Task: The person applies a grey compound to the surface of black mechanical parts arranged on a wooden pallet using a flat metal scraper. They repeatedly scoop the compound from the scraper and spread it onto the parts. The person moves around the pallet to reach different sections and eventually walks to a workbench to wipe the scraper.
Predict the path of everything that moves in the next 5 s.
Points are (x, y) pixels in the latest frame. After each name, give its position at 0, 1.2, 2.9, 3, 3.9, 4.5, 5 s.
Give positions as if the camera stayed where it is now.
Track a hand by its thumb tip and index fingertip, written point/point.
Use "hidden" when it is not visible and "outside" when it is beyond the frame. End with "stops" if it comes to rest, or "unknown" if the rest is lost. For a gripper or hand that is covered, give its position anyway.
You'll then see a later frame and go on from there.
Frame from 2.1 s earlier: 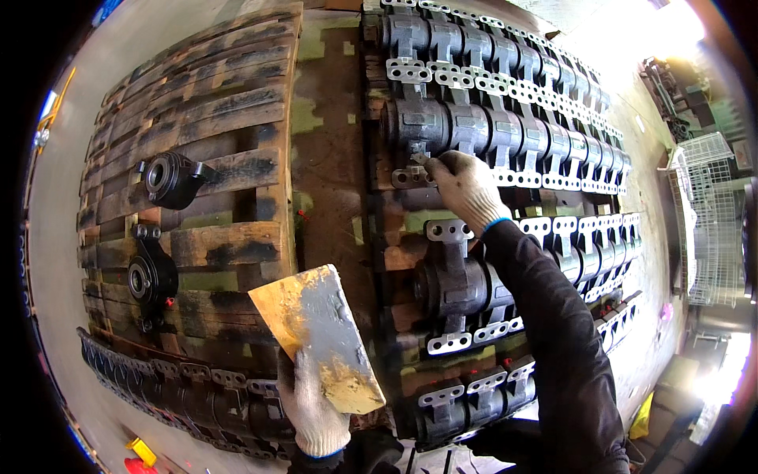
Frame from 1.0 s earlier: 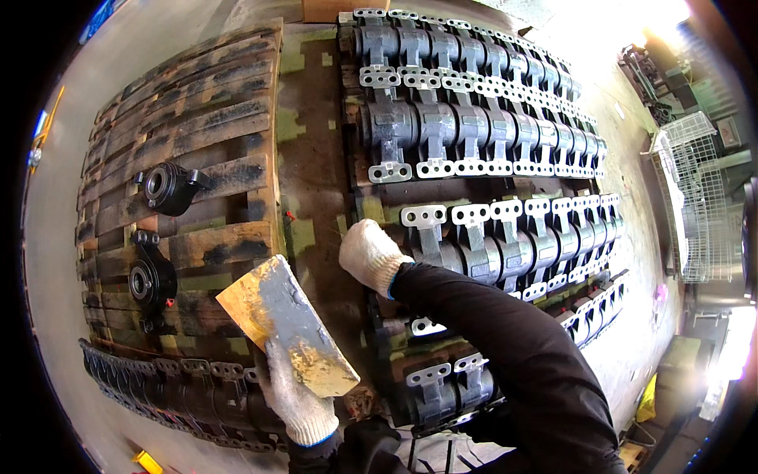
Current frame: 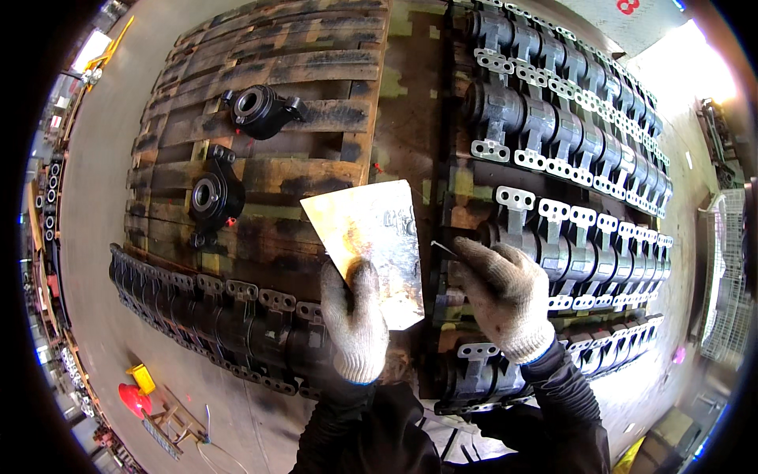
small metal scraper blade: (443, 248) (462, 252) (523, 271) hidden hidden hidden hidden
left hand: (363, 270)/(349, 245) (370, 270)/(362, 253) (385, 272)/(363, 252) (349, 281)/(363, 253) unknown
right hand: (466, 273)/(467, 247) (482, 272)/(480, 247) (546, 308)/(552, 283) (651, 355)/(661, 335) outside outside outside

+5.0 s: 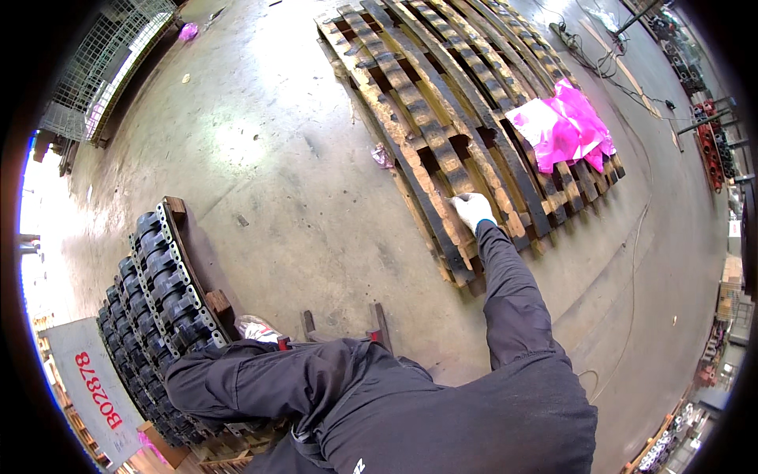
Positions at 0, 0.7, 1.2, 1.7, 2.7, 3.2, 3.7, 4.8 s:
small metal scraper blade: hidden hidden hidden (399, 169) hidden hidden (207, 415) (194, 426)
right hand: (454, 200)/(458, 201) (448, 198)/(454, 197) (451, 200)/(454, 199) (418, 169)/(413, 178) (179, 410)/(179, 408) (201, 403)/(200, 400) (207, 412)/(204, 410) (193, 425)/(191, 423)

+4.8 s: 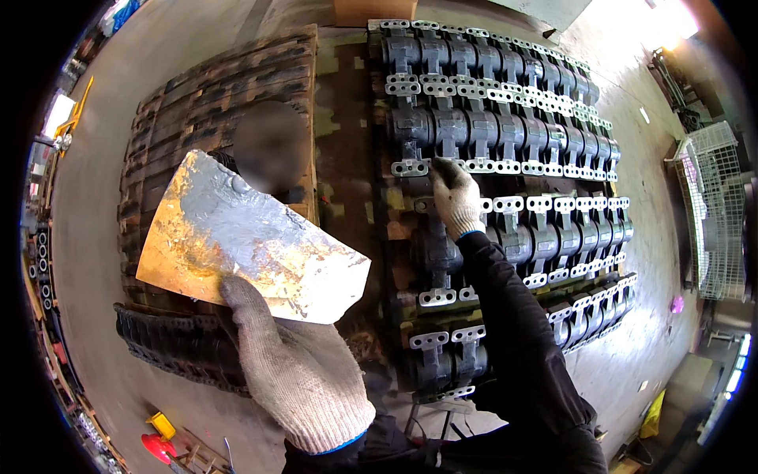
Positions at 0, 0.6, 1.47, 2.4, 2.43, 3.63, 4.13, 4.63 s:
flat yellowish board with grey putty: (246, 243) (239, 223) (246, 221) hidden hidden (254, 222) stops
small metal scraper blade: (429, 164) (414, 148) stops
left hand: (216, 293)/(238, 251) (209, 265)/(239, 235) (216, 265)/(243, 239) unknown
right hand: (433, 170)/(435, 160) (420, 153)/(423, 146) (421, 156)/(423, 148) (423, 158)/(423, 148) (424, 158)/(423, 147) (424, 157)/(424, 149) (419, 153)/(419, 148) (420, 151)/(421, 146)

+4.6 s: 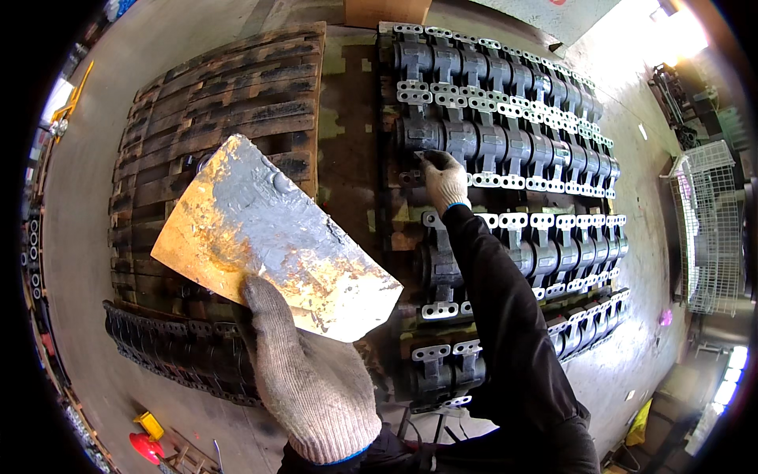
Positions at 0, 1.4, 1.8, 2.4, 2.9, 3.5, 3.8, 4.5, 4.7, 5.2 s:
left hand: (240, 295)/(259, 255) (253, 292)/(268, 250) (250, 292)/(264, 252) (254, 293)/(267, 254) (257, 292)/(265, 251) (262, 291)/(272, 252) stops

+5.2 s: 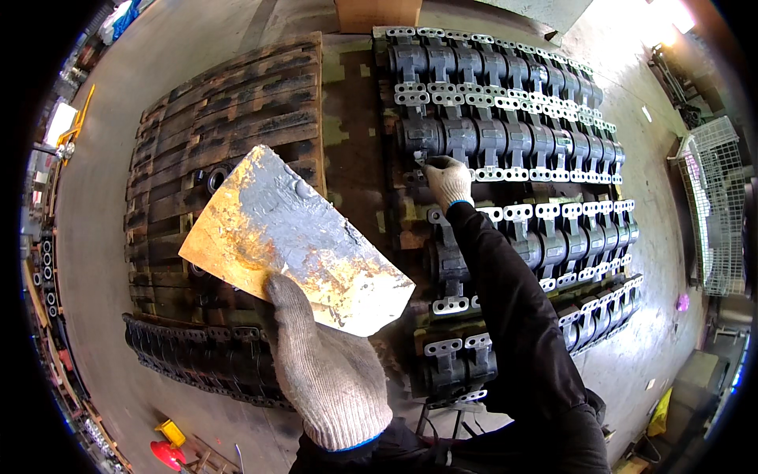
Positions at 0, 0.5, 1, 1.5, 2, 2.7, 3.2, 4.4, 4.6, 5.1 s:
flat yellowish board with grey putty: (290, 244) (292, 244) (294, 244) (292, 245) (294, 243) (297, 244) (386, 332) outside outside (601, 451)
small metal scraper blade: (420, 160) (419, 157) (422, 156) (421, 156) (427, 164) (427, 201) (525, 303) outside outside outside
left hand: (272, 286)/(281, 253) (275, 287)/(285, 252) (275, 287)/(285, 253) (274, 289)/(284, 253) (270, 287)/(285, 248) (277, 280)/(293, 238) (351, 368)/(375, 313) outside outside (603, 449)/(597, 444)
right hand: (428, 164)/(429, 162) (429, 162)/(429, 161) (431, 157)/(430, 159) (426, 156)/(427, 158) (430, 166)/(431, 165) (441, 206)/(440, 201) (529, 323)/(532, 302) outside outside outside

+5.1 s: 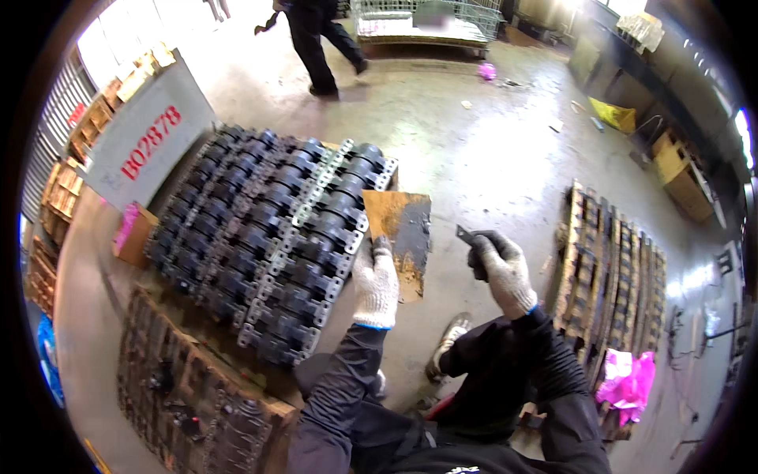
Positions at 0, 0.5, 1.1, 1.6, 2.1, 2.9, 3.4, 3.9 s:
flat yellowish board with grey putty: (400, 237) (429, 247) (399, 268) (406, 275) (403, 274) (390, 267) (371, 224) (391, 241)
small metal scraper blade: (464, 235) (467, 277) (416, 313) (422, 307) (421, 304) (445, 264) (482, 228) (424, 258)
left hand: (380, 236)/(388, 241) (406, 238)/(416, 247) (380, 266)/(386, 273) (387, 271)/(389, 275) (385, 270)/(385, 275) (372, 264)/(375, 266) (377, 244)/(374, 224) (392, 261)/(386, 239)
right hand: (480, 241)/(470, 241) (479, 282)/(470, 290) (433, 314)/(427, 319) (437, 306)/(431, 313) (436, 303)/(429, 311) (449, 259)/(444, 264) (495, 222)/(484, 226) (437, 257)/(427, 262)

